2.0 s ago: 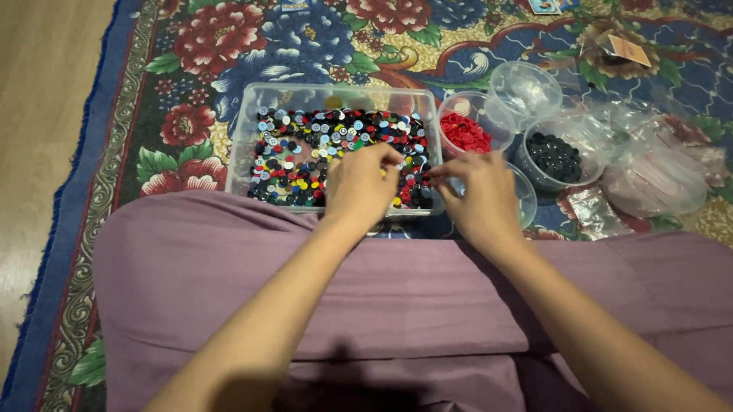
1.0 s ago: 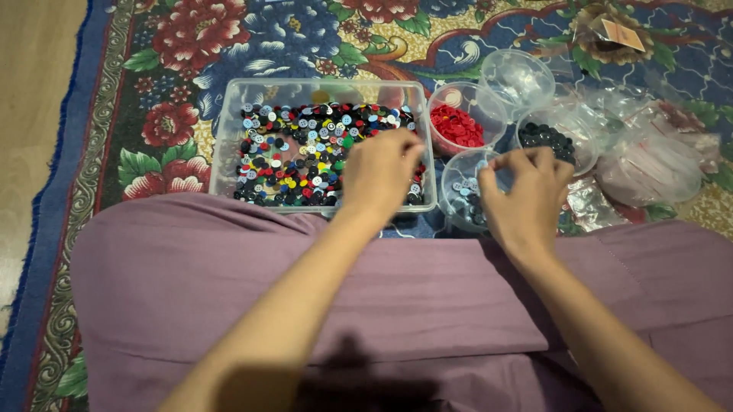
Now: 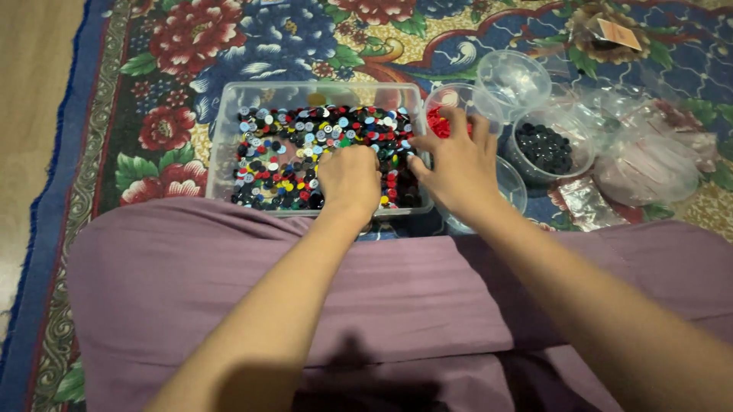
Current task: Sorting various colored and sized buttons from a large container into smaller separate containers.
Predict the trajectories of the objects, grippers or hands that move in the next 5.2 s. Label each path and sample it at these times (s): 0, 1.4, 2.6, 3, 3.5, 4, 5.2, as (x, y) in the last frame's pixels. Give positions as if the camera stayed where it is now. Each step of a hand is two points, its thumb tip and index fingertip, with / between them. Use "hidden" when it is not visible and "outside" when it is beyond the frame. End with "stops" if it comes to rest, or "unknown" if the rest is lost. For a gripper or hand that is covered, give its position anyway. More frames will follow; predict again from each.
light blue button: hidden hidden hidden (357, 151) (424, 157) (489, 158) hidden
left hand: (373, 175)/(373, 175) (340, 169)/(349, 155) (354, 161)/(357, 163) (356, 158)/(359, 153) (419, 165)/(426, 151) (464, 175)/(471, 164) (329, 173)/(330, 172)
right hand: (413, 160)/(412, 146) (419, 156)/(423, 157) (399, 176)/(398, 167) (429, 152)/(439, 157) (422, 156)/(426, 140) (458, 182)/(458, 171) (395, 181)/(394, 170)

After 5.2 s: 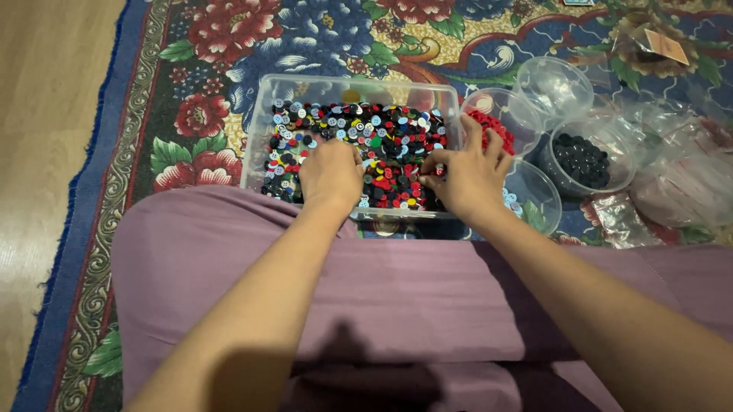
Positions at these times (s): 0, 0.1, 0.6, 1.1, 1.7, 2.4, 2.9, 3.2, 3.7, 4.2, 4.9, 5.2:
light blue button: hidden hidden hidden hidden hidden hidden hidden (367, 163) (464, 138) (527, 158) hidden hidden
left hand: (357, 170)/(358, 169) (355, 169)/(360, 167) (357, 171)/(361, 169) (352, 158)/(351, 163) (346, 179)/(352, 175) (346, 167)/(353, 172) (353, 169)/(359, 173) (360, 165)/(365, 169) (450, 142)/(454, 143) (513, 161)/(517, 158) (349, 184)/(340, 166) (343, 177)/(345, 164)
right hand: (424, 181)/(423, 170) (424, 182)/(426, 173) (430, 175)/(431, 170) (421, 168)/(423, 162) (419, 177)/(417, 172) (424, 177)/(420, 170) (422, 179)/(417, 170) (419, 175)/(420, 171) (472, 142)/(471, 129) (568, 168)/(563, 169) (468, 171)/(459, 160) (409, 182)/(398, 174)

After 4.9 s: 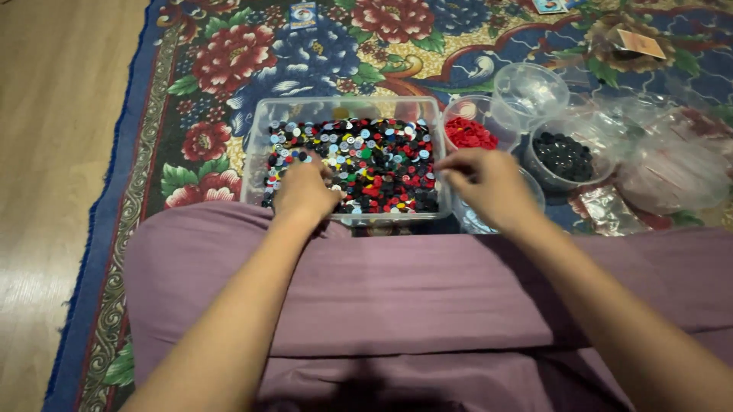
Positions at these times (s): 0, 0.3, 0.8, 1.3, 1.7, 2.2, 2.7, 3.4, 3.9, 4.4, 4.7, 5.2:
light blue button: hidden hidden hidden hidden hidden hidden (372, 171) (475, 157) hidden hidden hidden hidden
left hand: (338, 197)/(330, 181) (334, 191)/(335, 179) (332, 183)/(337, 184) (333, 191)/(339, 194) (331, 187)/(338, 192) (331, 184)/(341, 186) (363, 169)/(368, 158) (460, 159)/(463, 162) (410, 171)/(417, 162) (329, 186)/(332, 179) (327, 189)/(329, 186) (378, 177)/(381, 159)
right hand: (447, 178)/(437, 168) (394, 191)/(384, 185) (408, 174)/(394, 163) (400, 172)/(396, 171) (396, 159)/(396, 147) (391, 171)/(382, 168) (380, 180)/(376, 174) (481, 157)/(479, 152) (513, 166)/(512, 160) (403, 191)/(392, 188) (409, 191)/(400, 187) (389, 173)/(383, 168)

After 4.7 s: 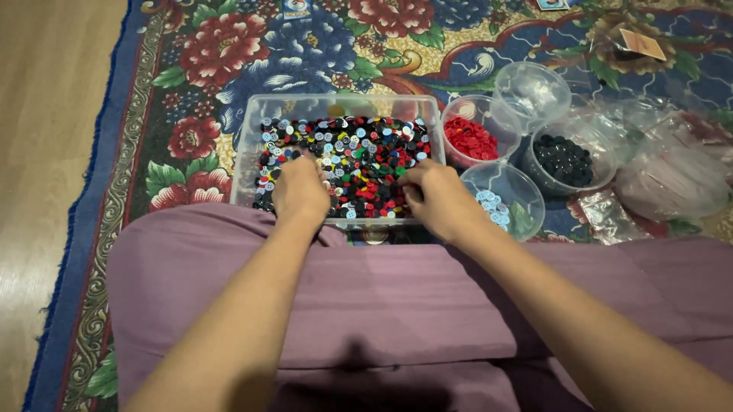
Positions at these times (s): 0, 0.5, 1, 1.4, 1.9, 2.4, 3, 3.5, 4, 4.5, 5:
light blue button: hidden hidden hidden hidden (420, 159) (438, 168) hidden hidden hidden hidden hidden
left hand: (322, 188)/(325, 186) (377, 178)/(380, 158) (281, 173)/(286, 163) (298, 185)/(305, 180) (364, 176)/(372, 171) (416, 168)/(412, 153) (414, 176)/(401, 168) (419, 175)/(413, 170) (420, 180)/(420, 157) (392, 164)/(394, 164) (449, 163)/(444, 155)
right hand: (408, 193)/(399, 189) (389, 174)/(382, 169) (425, 164)/(423, 157) (423, 167)/(429, 158) (426, 160)/(431, 159) (440, 170)/(449, 172) (515, 184)/(519, 183) (486, 171)/(489, 156) (483, 162)/(485, 164) (492, 180)/(501, 184) (458, 169)/(458, 152)

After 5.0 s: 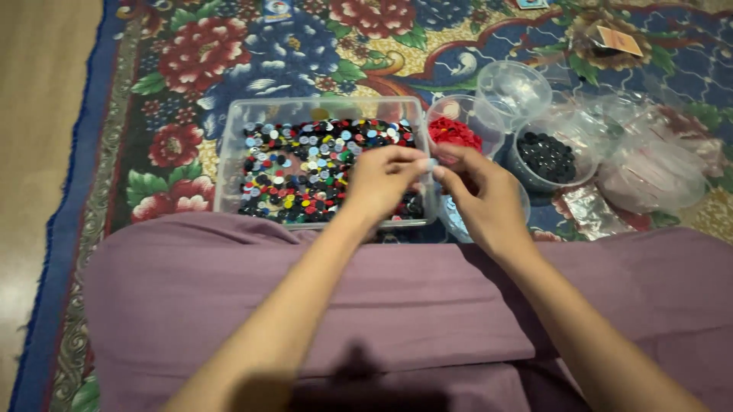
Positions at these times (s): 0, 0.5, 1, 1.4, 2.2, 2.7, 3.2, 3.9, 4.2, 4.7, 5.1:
light blue button: (432, 164) (476, 181) hidden hidden hidden hidden hidden hidden hidden hidden hidden
left hand: (430, 165)/(424, 156) (266, 179)/(260, 162) (351, 166)/(356, 138) (332, 181)/(343, 170) (296, 158)/(290, 147) (319, 169)/(328, 162) (324, 183)/(326, 183) (356, 169)/(363, 154) (376, 180)/(384, 150) (340, 170)/(349, 162) (350, 165)/(350, 163)
right hand: (438, 171)/(438, 154) (478, 184)/(483, 195) (435, 197)/(431, 202) (416, 196)/(407, 178) (389, 199)/(390, 186) (387, 198)/(388, 189) (386, 199)/(378, 193) (379, 175)/(384, 167) (437, 159)/(436, 157) (478, 179)/(471, 177) (450, 182)/(440, 164)

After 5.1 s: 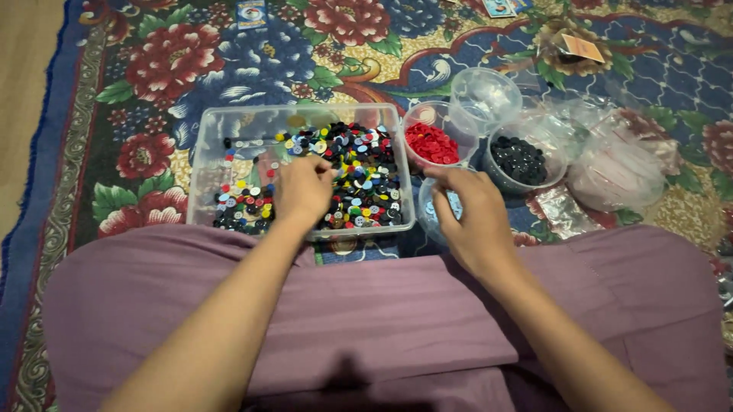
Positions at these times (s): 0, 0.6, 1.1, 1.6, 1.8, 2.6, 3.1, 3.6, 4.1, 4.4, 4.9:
light blue button: hidden hidden hidden hidden hidden hidden (307, 179) (411, 179) hidden hidden hidden
left hand: (332, 175)/(332, 172) (330, 173)/(334, 162) (317, 182)/(321, 182) (407, 195)/(413, 186) (380, 205)/(392, 186) (258, 196)/(261, 184) (298, 178)/(291, 165) (401, 188)/(407, 176) (347, 197)/(358, 186) (294, 207)/(294, 200) (289, 208)/(302, 202)
right hand: (433, 192)/(422, 174) (422, 184)/(426, 188) (453, 192)/(453, 204) (415, 186)/(408, 181) (443, 193)/(440, 189) (368, 177)/(360, 166) (360, 175)/(360, 169) (457, 199)/(473, 202) (450, 189)/(453, 183) (378, 188)/(374, 176) (375, 180)/(375, 174)

